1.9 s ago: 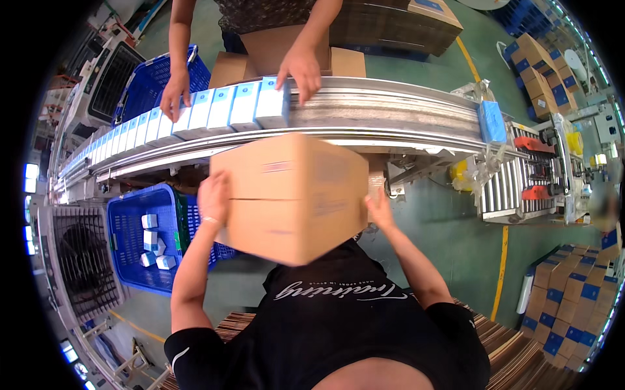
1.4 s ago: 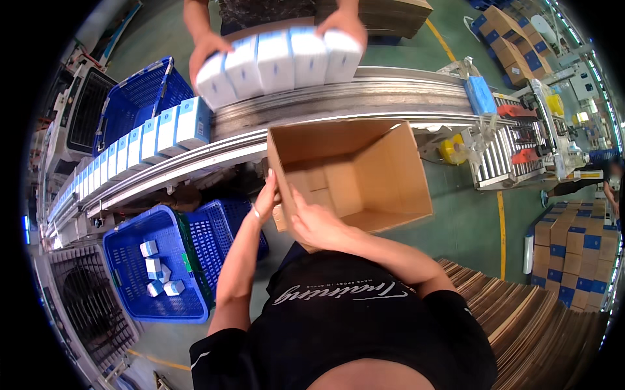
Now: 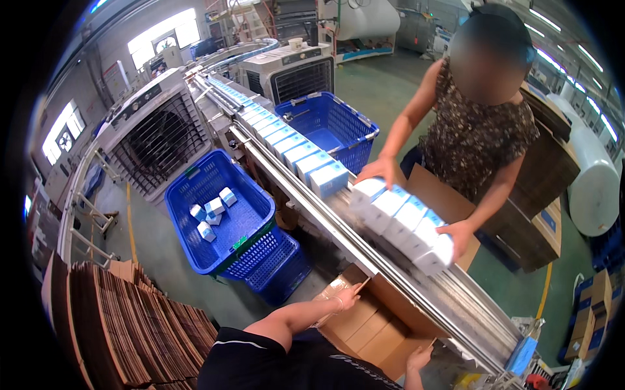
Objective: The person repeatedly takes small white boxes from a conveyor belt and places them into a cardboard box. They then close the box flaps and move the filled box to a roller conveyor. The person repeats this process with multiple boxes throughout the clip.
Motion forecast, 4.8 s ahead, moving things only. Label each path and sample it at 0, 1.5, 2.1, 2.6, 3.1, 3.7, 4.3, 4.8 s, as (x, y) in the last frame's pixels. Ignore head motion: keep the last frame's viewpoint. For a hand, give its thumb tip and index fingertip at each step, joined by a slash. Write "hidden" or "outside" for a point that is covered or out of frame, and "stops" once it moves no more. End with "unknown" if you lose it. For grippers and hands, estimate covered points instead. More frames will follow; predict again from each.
left hand: (361, 298)/(360, 283) (325, 304)/(324, 305) (266, 345)/(261, 351) (276, 327)/(272, 332) (328, 278)/(322, 282) (330, 279)/(323, 282) (303, 288)/(299, 293) (272, 303)/(270, 305)

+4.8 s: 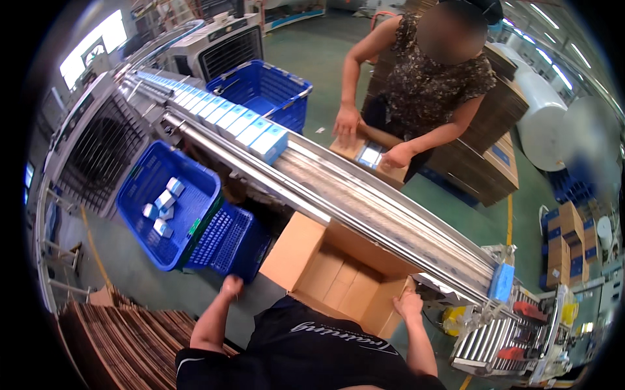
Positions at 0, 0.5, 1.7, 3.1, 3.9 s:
brown cardboard box: (344, 279) (339, 281) (339, 281) (335, 292) (336, 287)
row of five small white and blue boxes: hidden (256, 138) (366, 206) (324, 302) (335, 291)
row of five small white and blue boxes: hidden hidden hidden (274, 145) (297, 163)
left hand: (241, 282)/(240, 285) (257, 138)/(252, 124) (348, 190)/(323, 173) (302, 266)/(295, 247) (279, 144)/(256, 137)
right hand: (395, 297)/(409, 284) (387, 226)/(390, 225) (399, 219)/(418, 223) (341, 314)/(342, 312) (383, 224)/(387, 222)

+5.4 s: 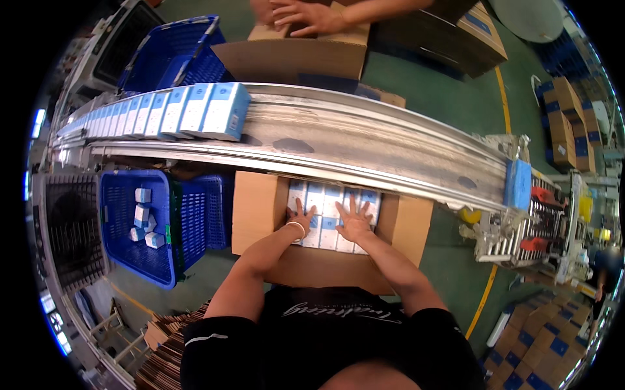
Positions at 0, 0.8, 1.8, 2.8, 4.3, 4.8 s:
row of five small white and blue boxes: (186, 111) (280, 110) (329, 239) stops
row of five small white and blue boxes: hidden hidden (170, 110) (322, 115) (332, 204) (332, 204)
row of five small white and blue boxes: hidden hidden hidden hidden (185, 111) (302, 111)
left hand: (308, 225)/(314, 210) (235, 103)/(208, 103) (300, 243)/(298, 243) (280, 121)/(250, 106) (154, 111)/(136, 124) (264, 113)/(240, 104)
right hand: (339, 230)/(338, 204) (369, 135)/(380, 125) (371, 247)/(373, 246) (361, 126)/(386, 117) (361, 144)/(361, 143) (347, 122)/(373, 112)

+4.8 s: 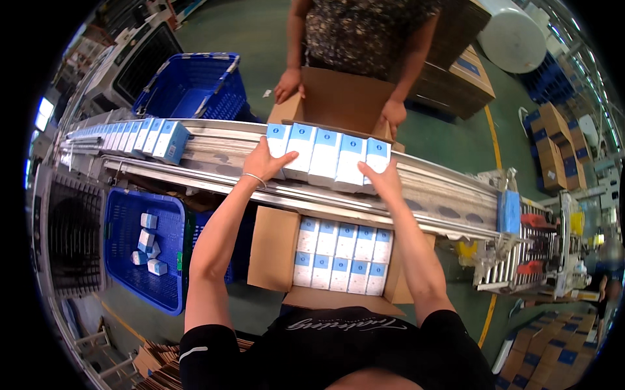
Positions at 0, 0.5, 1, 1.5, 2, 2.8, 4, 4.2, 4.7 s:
row of five small white and blue boxes: (326, 156) (348, 276) (343, 284) (343, 282) (343, 282) (343, 282) (343, 282) (343, 282) hidden
row of five small white and blue boxes: hidden hidden (185, 136) (197, 142) (278, 149) (349, 242) (356, 244) hidden hidden
left hand: (291, 155)/(267, 145) (297, 283)/(288, 258) (331, 274)/(322, 263) (185, 142)/(170, 140) (244, 135)/(222, 134) (311, 239)/(297, 233) (329, 233)/(344, 212) (315, 276)/(328, 264) (271, 234)/(268, 237)
right hand: (363, 167)/(383, 159) (389, 289)/(407, 270) (384, 285)/(394, 276) (372, 188)/(371, 187) (367, 177)/(374, 172) (391, 255)/(401, 247) (365, 290)/(371, 274) (363, 320)/(359, 303) (406, 257)/(409, 257)

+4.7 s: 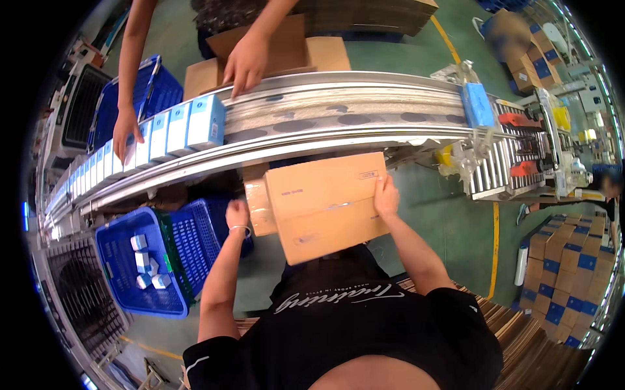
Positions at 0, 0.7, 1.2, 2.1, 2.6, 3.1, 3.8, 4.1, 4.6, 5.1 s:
brown cardboard box: (327, 207) (460, 222) (494, 155) (513, 140) hidden hidden hidden hidden hidden hidden
brown cardboard box: hidden hidden hidden hidden hidden hidden hidden hidden (264, 218) (291, 220)
left hand: (242, 200)/(241, 204) (430, 192)/(430, 203) (482, 156)/(476, 160) (480, 174)/(473, 177) outside outside unknown
right hand: (380, 177)/(385, 177) (509, 219)/(504, 227) (506, 155)/(514, 147) (506, 162)/(505, 160) (444, 212)/(438, 208) (447, 190)/(448, 187) (304, 199)/(293, 192) (275, 279)/(264, 235) (301, 220)/(289, 200) (398, 268)/(393, 261)

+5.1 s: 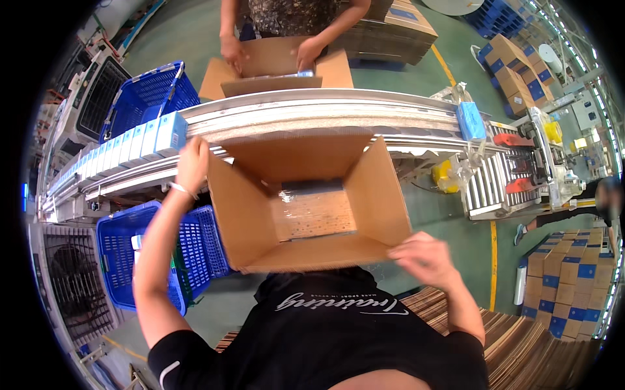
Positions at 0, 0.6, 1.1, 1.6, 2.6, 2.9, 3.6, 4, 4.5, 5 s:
brown cardboard box: (308, 200) (332, 210) (307, 206) (306, 194) (324, 204) (327, 201) (326, 196) (324, 197) (323, 194) (325, 198)
left hand: (204, 139)/(206, 145) (312, 219)/(318, 209) (272, 201)/(274, 185) (240, 202)/(246, 205) (271, 195)/(251, 195) (280, 192)/(272, 187) (278, 203)/(266, 180) (279, 204)/(266, 182) stops
right hand: (400, 260)/(396, 253) (366, 251)/(351, 232) (380, 186)/(387, 165) (307, 227)/(309, 191) (386, 193)/(399, 179) (375, 188)/(382, 176) (376, 186)/(381, 178) (375, 184)/(381, 179) (374, 186)/(381, 178) (373, 188)/(380, 183)

